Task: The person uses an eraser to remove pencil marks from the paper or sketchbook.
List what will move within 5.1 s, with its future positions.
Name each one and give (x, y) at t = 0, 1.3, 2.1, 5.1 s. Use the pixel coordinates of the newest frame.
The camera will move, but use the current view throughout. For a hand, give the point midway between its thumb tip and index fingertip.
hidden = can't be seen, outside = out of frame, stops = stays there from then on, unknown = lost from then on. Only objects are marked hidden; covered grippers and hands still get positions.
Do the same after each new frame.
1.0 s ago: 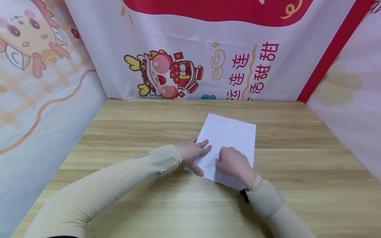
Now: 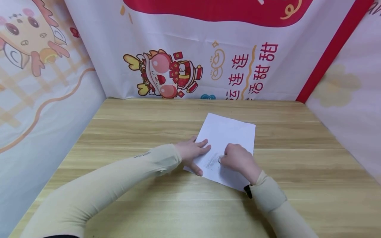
right hand: (221, 162) (215, 162) (221, 155) (215, 153)

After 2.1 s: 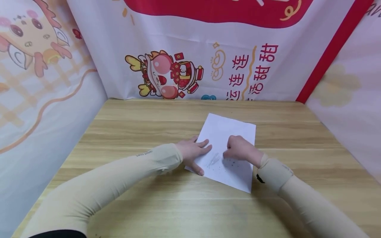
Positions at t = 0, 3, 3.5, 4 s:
right hand: (222, 155) (216, 153) (217, 151) (213, 152)

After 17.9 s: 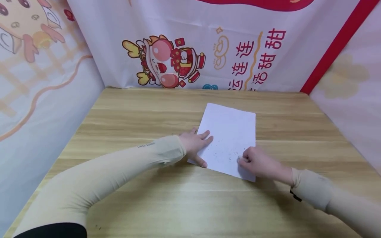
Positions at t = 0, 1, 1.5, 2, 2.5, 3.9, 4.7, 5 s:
white sheet of paper: (226, 139) (221, 138) (217, 138) stops
small white eraser: hidden (243, 148) (240, 148) (241, 149) (240, 148) (254, 133) (258, 127) (256, 126)
left hand: (207, 151) (203, 133) (200, 139) stops

